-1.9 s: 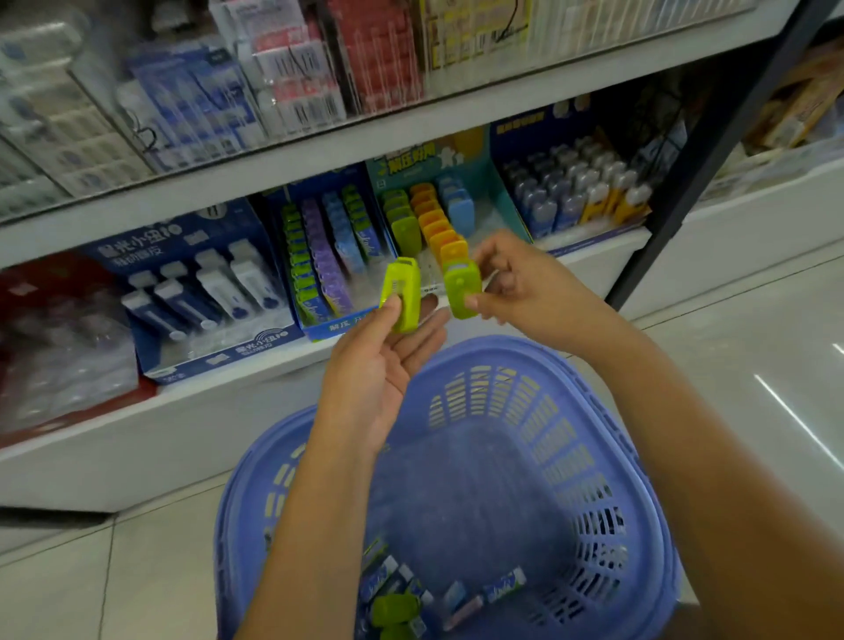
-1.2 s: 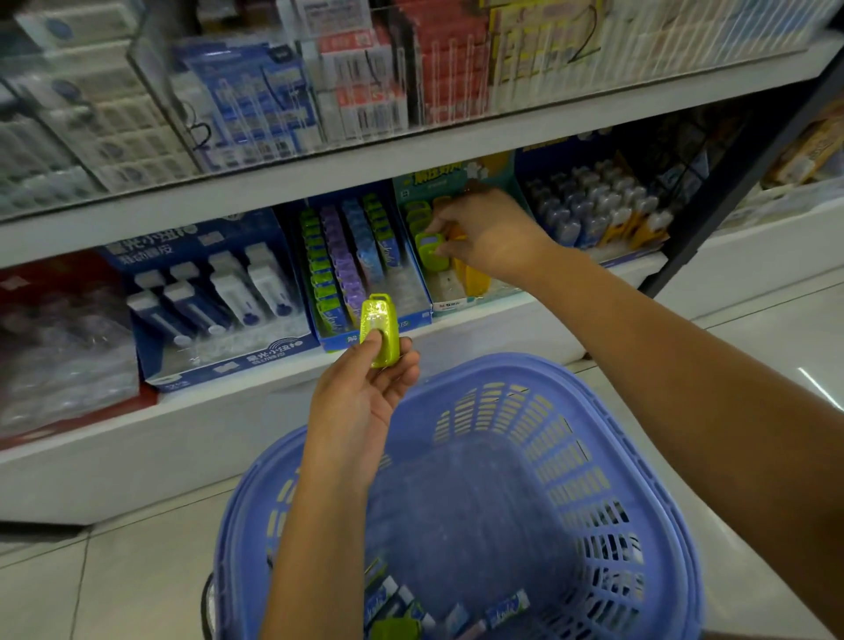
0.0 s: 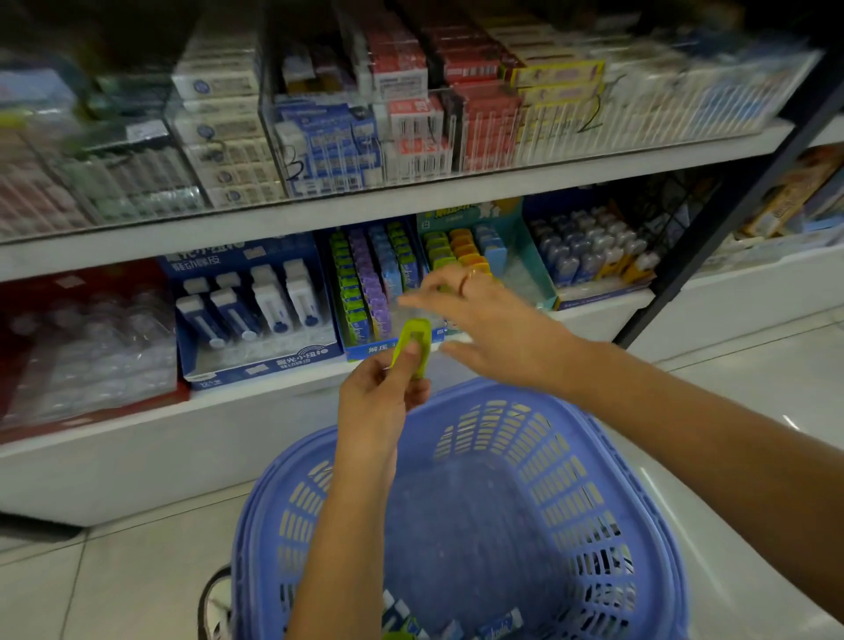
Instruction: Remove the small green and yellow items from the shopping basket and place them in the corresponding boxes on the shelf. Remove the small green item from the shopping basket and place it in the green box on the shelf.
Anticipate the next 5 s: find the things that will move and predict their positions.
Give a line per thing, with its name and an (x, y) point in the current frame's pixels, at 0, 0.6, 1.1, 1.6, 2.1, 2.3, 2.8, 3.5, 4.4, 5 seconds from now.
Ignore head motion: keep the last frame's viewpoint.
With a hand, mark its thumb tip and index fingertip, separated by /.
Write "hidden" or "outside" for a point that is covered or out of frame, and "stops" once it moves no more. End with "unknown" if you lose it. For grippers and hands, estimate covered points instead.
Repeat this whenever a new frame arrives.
lime green eraser case: (414, 344) (454, 278) (454, 289) stops
lime green eraser case: outside outside outside outside outside outside outside outside (376, 570) (395, 489)
lime green eraser case: outside outside outside outside outside outside outside outside outside (413, 620)
left hand: (412, 340)/(419, 360) (451, 354)/(432, 309) (449, 356)/(430, 309) (450, 357)/(429, 309) (472, 351)/(457, 303) (476, 353)/(467, 305) (481, 362)/(466, 306) (429, 421)/(428, 432) (364, 578)/(354, 539) (391, 508)/(388, 511)
right hand: (445, 340)/(405, 295) (459, 267)/(448, 242) (458, 284)/(450, 265) (460, 273)/(456, 261) (465, 283)/(470, 268) (466, 283)/(464, 273) (470, 298)/(468, 288) (438, 323)/(441, 334) outside (413, 621)/(394, 602)

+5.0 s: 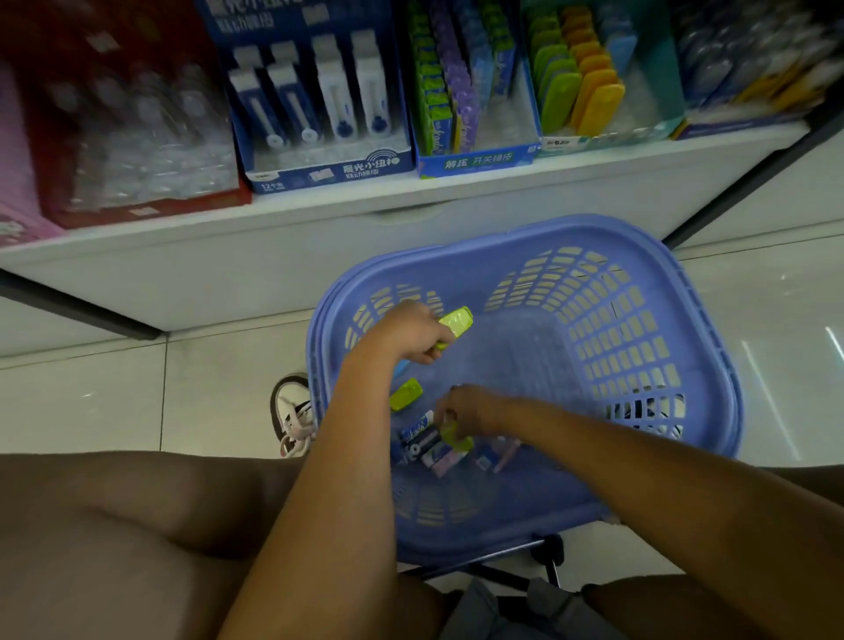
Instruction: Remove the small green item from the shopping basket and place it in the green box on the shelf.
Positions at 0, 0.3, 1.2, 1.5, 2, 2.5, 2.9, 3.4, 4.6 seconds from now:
lime green eraser case: (454, 323) (515, 219) (551, 165) (592, 145) (712, 33) (656, 7) (649, 18) (636, 27) hidden
lime green eraser case: (455, 434) (528, 293) (563, 113) stops
lime green eraser case: (405, 393) (405, 393) (405, 393) (405, 393) (405, 393) (405, 393) (405, 393) (405, 393) (425, 382)
left hand: (448, 340)/(446, 341) (508, 219)/(500, 237) (536, 196)/(537, 186) (566, 184)/(574, 164) (636, 105)/(621, 48) (592, 156)/(598, 53) (594, 156)/(596, 55) (596, 157)/(593, 55) (424, 374)/(407, 375)
right hand: (456, 435)/(438, 420) (530, 280)/(516, 262) (567, 102)/(564, 92) (601, 109)/(578, 81) (710, 43)/outside outside (661, 1)/outside (661, 13)/(650, 14) (489, 439)/(476, 422)

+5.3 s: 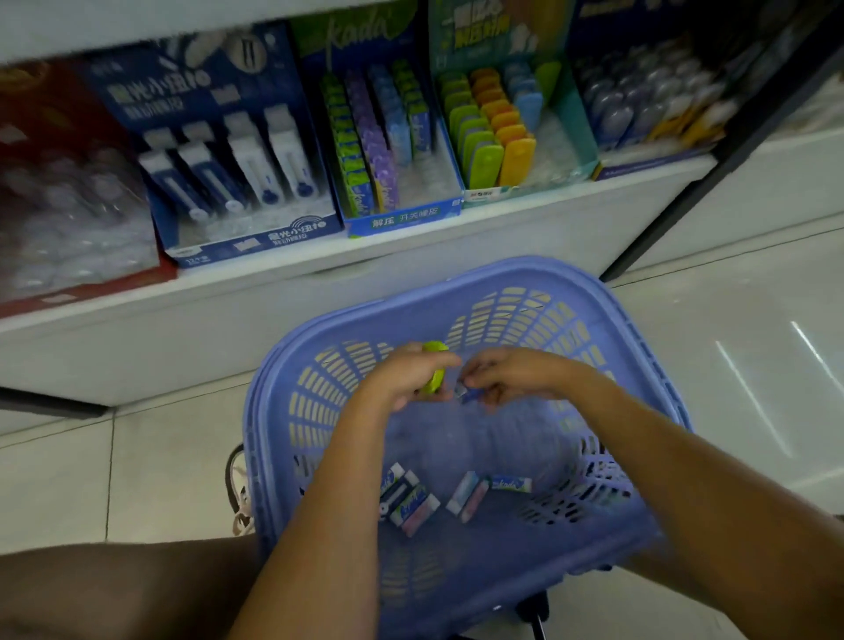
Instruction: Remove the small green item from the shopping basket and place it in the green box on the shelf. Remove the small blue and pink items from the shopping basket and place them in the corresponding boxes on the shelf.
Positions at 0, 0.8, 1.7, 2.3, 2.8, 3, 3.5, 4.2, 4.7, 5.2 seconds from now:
lime green eraser case: (434, 366) (581, 231) (563, 218) (545, 185) (568, 89) (553, 94) (546, 102) (552, 95) stops
small blue eraser with clear cap: (471, 393) (661, 114) (621, 141) stops
pink and blue eraser: (463, 492) (463, 492) (463, 492) (463, 492) (463, 492) (463, 492) (463, 492) (463, 492) (463, 492) (452, 449)
left hand: (462, 360)/(450, 362) (583, 219)/(602, 216) (567, 229)/(576, 212) (544, 210)/(536, 184) (506, 199)/(497, 116) (501, 204)/(495, 115) (502, 206)/(497, 115) (456, 272)/(451, 289) (391, 499)/(384, 468) (409, 451)/(404, 449)
right hand: (465, 383)/(462, 388) (641, 131)/(649, 117) (627, 131)/(631, 119) (558, 177)/(546, 157) (578, 73)/(570, 53) (562, 76)/(549, 62) (566, 77)/(552, 66) (513, 191)/(540, 210) (492, 488)/(455, 452) (462, 480)/(461, 471)

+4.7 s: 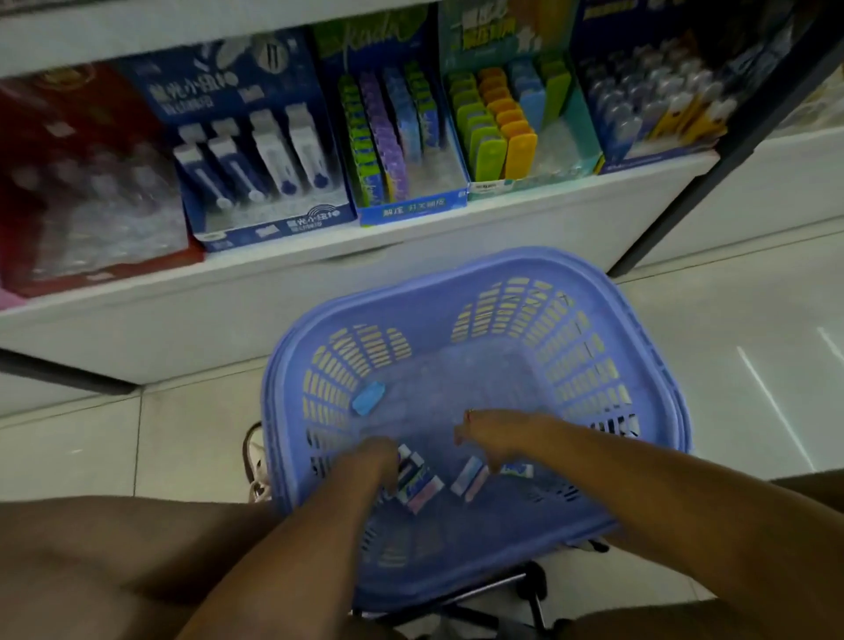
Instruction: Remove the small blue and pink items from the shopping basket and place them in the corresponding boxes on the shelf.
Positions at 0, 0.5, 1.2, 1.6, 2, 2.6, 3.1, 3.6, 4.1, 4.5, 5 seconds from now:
pink and blue eraser: (477, 483) (476, 478) (458, 333) (482, 145) (415, 133) (415, 147) (406, 129) hidden hidden hidden hidden
pink and blue eraser: (466, 475) (456, 431) (438, 352) (417, 238) (362, 219) (385, 211) (393, 184) (427, 125) (416, 157) stops
left hand: (397, 478)/(390, 449) (415, 433)/(411, 432) (451, 321)/(468, 339) (410, 235)/(432, 240) (362, 226)/(376, 221) (383, 222)/(392, 217) (392, 201)/(392, 197) (392, 194)/(358, 128) (391, 220)/(362, 153) (386, 211)/(389, 189) (409, 465)/(401, 452)
right hand: (494, 471)/(459, 436) (465, 463)/(465, 455) (472, 334)/(458, 327) (499, 144)/(499, 125) (416, 126)/(410, 113) (419, 141)/(421, 126) (407, 169)/(399, 162) (438, 115)/(438, 99) (423, 153)/(420, 141) (427, 180)/(430, 164) (505, 440)/(520, 430)

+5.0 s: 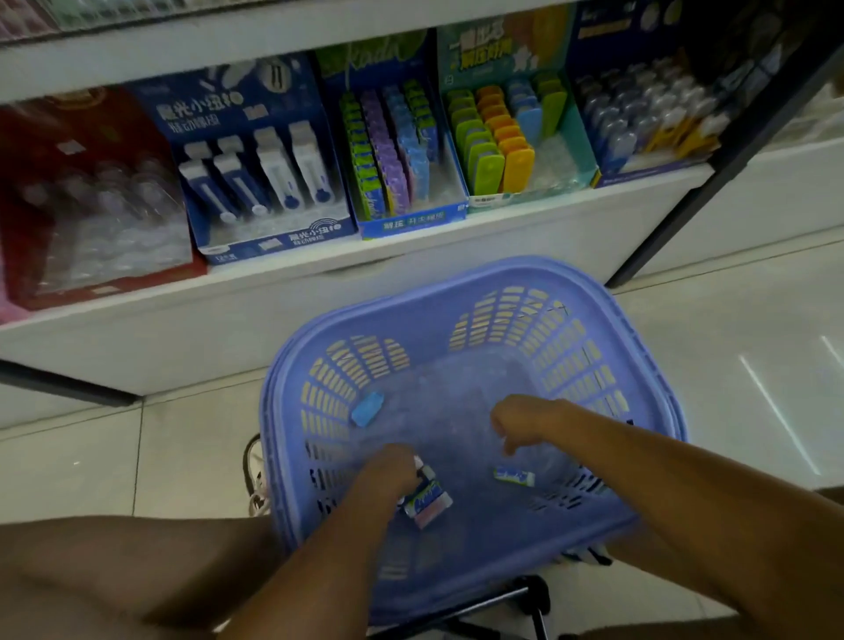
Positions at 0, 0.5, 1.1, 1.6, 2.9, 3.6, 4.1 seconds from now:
green and blue Kada eraser: (513, 475) (514, 474) (469, 381) (454, 204) (434, 147) (432, 134) hidden
green and blue Kada eraser: (413, 466) (423, 463) (444, 389) (419, 274) (392, 236) (446, 146) (438, 147)
left hand: (410, 476)/(401, 463) (422, 485)/(409, 450) (452, 403)/(443, 413) (429, 273)/(440, 292) (411, 239)/(401, 246) (426, 233)/(410, 193) (426, 249)/(403, 196)
right hand: (506, 451)/(520, 440) (510, 474)/(513, 457) (465, 382)/(469, 381) (459, 201)/(452, 188) (432, 133)/(435, 116) (452, 137)/(452, 124) (437, 130)/(432, 120)

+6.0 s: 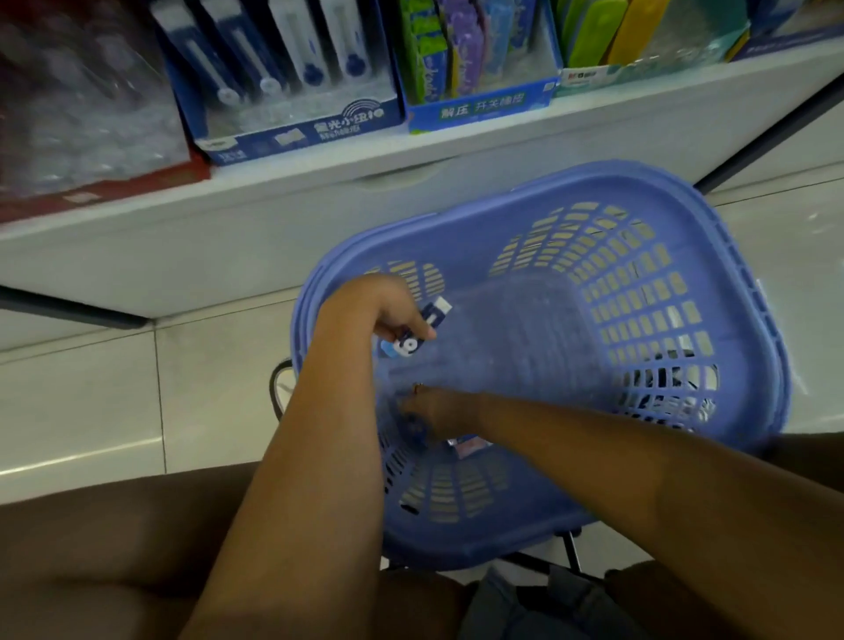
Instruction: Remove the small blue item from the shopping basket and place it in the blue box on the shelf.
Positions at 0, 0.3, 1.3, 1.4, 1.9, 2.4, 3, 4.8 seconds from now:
navy and white slider eraser: (422, 327) (436, 306) (621, 128) (617, 139) (624, 128) (506, 95) (253, 71) (191, 100)
small blue eraser with clear cap: (414, 425) (470, 372) outside outside outside outside outside hidden
left hand: (436, 331)/(416, 328) (447, 313)/(435, 312) (658, 94)/(682, 115) (656, 106)/(677, 129) (669, 137)/(696, 118) (552, 112)/(556, 73) (248, 172)/(215, 117) unknown
right hand: (423, 432)/(406, 411) (440, 427)/(444, 421) outside outside outside (577, 50)/(568, 42) (204, 17)/(189, 3) (488, 393)/(463, 371)

